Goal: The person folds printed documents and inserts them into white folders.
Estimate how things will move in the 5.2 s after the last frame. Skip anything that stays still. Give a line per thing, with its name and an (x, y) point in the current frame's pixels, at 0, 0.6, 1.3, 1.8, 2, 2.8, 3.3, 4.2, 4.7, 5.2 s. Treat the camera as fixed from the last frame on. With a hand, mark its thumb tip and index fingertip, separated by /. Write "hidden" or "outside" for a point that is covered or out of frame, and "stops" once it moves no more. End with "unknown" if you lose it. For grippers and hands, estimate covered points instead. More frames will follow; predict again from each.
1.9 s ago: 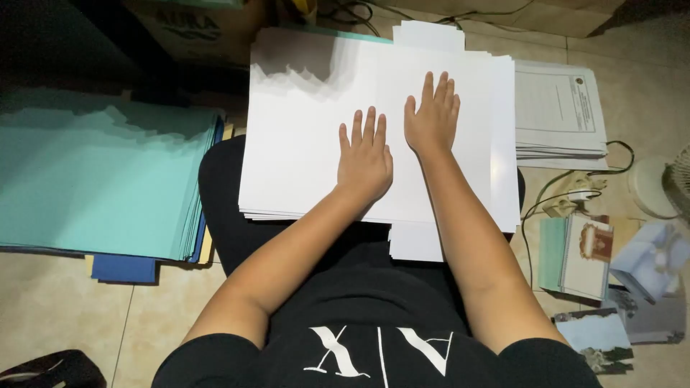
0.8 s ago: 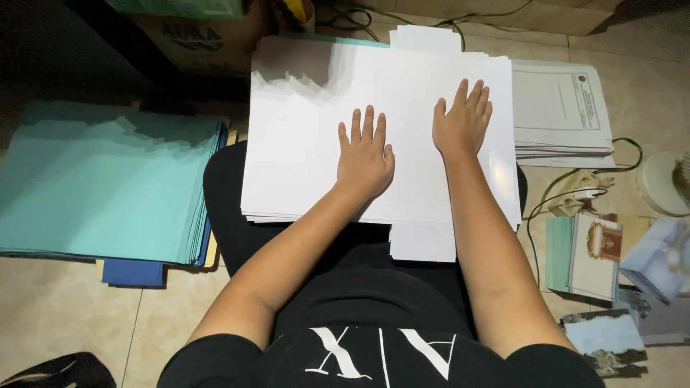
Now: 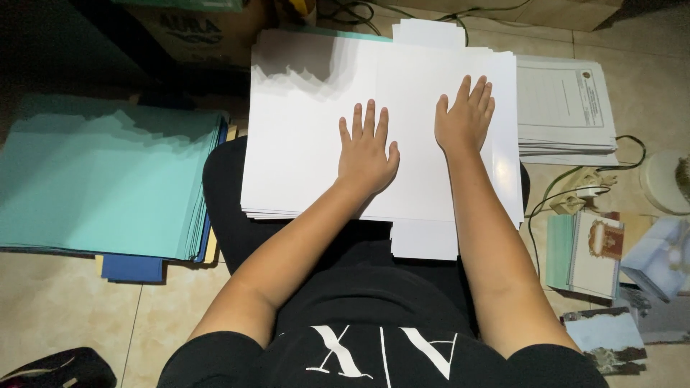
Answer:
left hand: (392, 144)/(383, 112) (393, 144)/(383, 112) (392, 147)/(380, 111) (390, 144)/(380, 111) (385, 142)/(379, 110) (400, 133)/(375, 97) (409, 80)/(386, 45) (378, 103)/(370, 76) (396, 97)/(387, 66) (427, 143)/(425, 111)
right hand: (445, 97)/(468, 81) (443, 97)/(466, 80) (444, 100)/(467, 79) (429, 101)/(454, 75) (391, 109)/(406, 78) (463, 103)/(491, 86) (461, 108)/(492, 90) (411, 94)/(430, 67) (466, 137)/(492, 110) (439, 82)/(463, 56)

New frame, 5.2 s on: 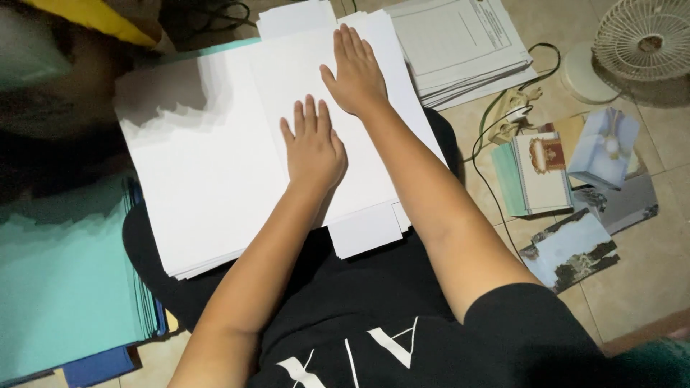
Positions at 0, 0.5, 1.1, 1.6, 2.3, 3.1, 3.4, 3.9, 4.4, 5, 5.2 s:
folded white printed document: (455, 34) (455, 34) (455, 34) (462, 30) (455, 47) (456, 28) (363, 118) (350, 120) (348, 120) (324, 115) (273, 138)
left hand: (333, 135)/(320, 103) (315, 101)/(290, 75) (314, 99)/(286, 71) (315, 101)/(288, 71) (315, 99)/(287, 73) (275, 135)/(275, 109) (276, 136)/(271, 110) (296, 151)/(278, 114) (296, 152)/(280, 115) (277, 150)/(280, 125) (214, 150)/(227, 131)
right hand: (326, 66)/(340, 30) (352, 123)/(370, 90) (424, 72)/(425, 72) (431, 75)/(427, 69) (461, 108)/(462, 113) (490, 126)/(502, 88) (439, 166)/(445, 135) (429, 163)/(432, 125) (427, 160)/(429, 123) (318, 145)/(311, 124) (292, 184)/(292, 142)

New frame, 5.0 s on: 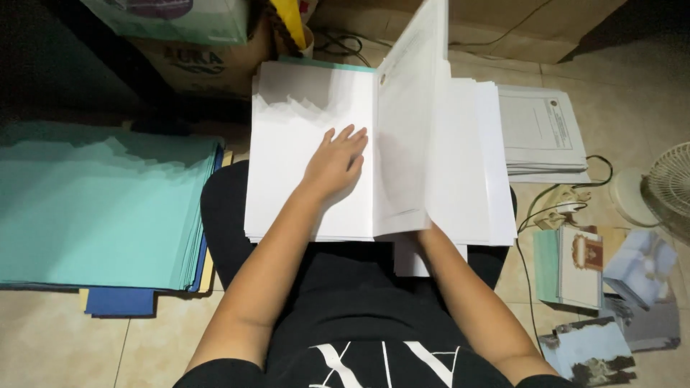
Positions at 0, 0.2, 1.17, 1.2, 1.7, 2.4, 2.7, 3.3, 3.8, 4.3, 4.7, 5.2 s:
folded white printed document: (405, 145) (362, 149) (362, 155) stops
left hand: (360, 159)/(366, 140) (311, 141)/(321, 130) (346, 132)/(348, 111) (346, 132)/(348, 111) (342, 130)/(345, 111) (342, 131)/(345, 111) (340, 129)/(343, 109) (334, 124)/(338, 106) (335, 125)/(340, 106) (335, 124)/(335, 103) (380, 190)/(376, 160) (375, 109)/(367, 86)
right hand: (390, 168)/(384, 150) (359, 192)/(367, 158) (359, 133)/(362, 108) (358, 127)/(361, 103) (355, 171)/(361, 143) (356, 136)/(365, 111) (355, 157)/(362, 132) (351, 116)/(361, 92) (349, 156)/(357, 128) (430, 108)/(452, 94) (439, 122)/(459, 108) (438, 123)/(458, 108)

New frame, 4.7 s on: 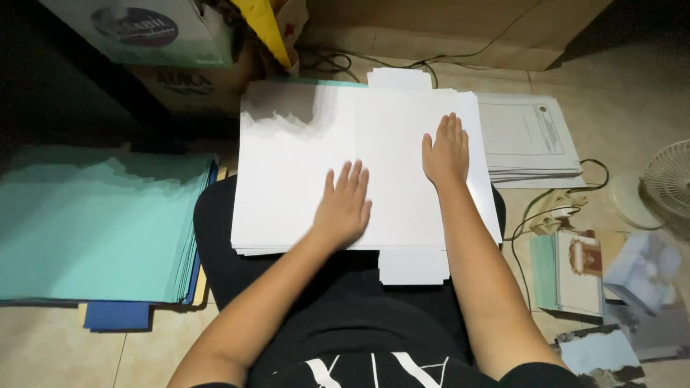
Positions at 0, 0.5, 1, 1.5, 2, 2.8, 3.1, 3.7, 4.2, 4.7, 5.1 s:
left hand: (369, 203)/(365, 174) (363, 124)/(356, 102) (359, 161)/(354, 138) (336, 152)/(336, 130) (334, 145)/(333, 127) (337, 149)/(341, 136) (345, 157)/(347, 142) (372, 187)/(367, 162) (367, 121)/(358, 101) (342, 139)/(344, 114) (329, 131)/(329, 109)
right hand: (427, 135)/(447, 121) (426, 135)/(445, 120) (424, 137)/(444, 122) (342, 151)/(350, 122) (340, 141)/(351, 116) (345, 112)/(360, 90) (422, 119)/(444, 105) (427, 142)/(444, 128) (427, 140)/(444, 125) (356, 191)/(369, 157) (336, 123)/(349, 97)

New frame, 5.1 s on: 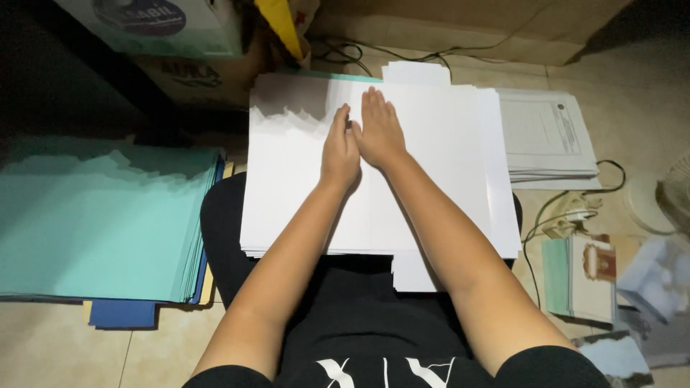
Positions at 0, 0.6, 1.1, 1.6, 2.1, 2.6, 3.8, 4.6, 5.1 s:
folded white printed document: (543, 129) (543, 129) (543, 129) (543, 129) (543, 129) (543, 129) (543, 129) (573, 99) (446, 159)
left hand: (347, 131)/(347, 107) (348, 132)/(348, 108) (352, 133)/(358, 116) (378, 160)/(372, 133) (391, 147)/(382, 122) (400, 157)/(391, 131) (402, 152)/(387, 127) (394, 152)/(386, 125) (384, 130)/(383, 117)
right hand: (353, 121)/(367, 94) (357, 185)/(367, 151) (368, 111)/(384, 87) (443, 130)/(465, 115) (441, 131)/(463, 117) (442, 133)/(462, 119) (496, 156)/(496, 151) (592, 118)/(588, 119) (512, 231)/(503, 217)

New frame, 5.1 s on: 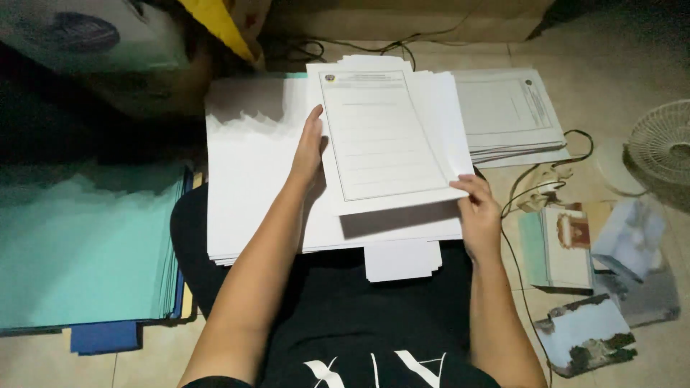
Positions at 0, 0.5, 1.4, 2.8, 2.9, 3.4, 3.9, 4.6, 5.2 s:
folded white printed document: (385, 138) (393, 154) (387, 156) (326, 160) stops
left hand: (320, 117)/(323, 106) (341, 166)/(327, 131) (337, 174)/(328, 139) (305, 143)/(291, 123) (318, 140)/(310, 118) (308, 141)/(305, 121) (309, 140)/(304, 119) (301, 138)/(299, 117) (299, 139)/(300, 119)
right hand: (461, 199)/(450, 187) (453, 190)/(461, 159) (447, 192)/(454, 163) (327, 201)/(326, 171) (328, 198)/(326, 168) (325, 119)/(323, 96) (330, 167)/(327, 142) (320, 158)/(325, 129) (311, 115)/(318, 90)

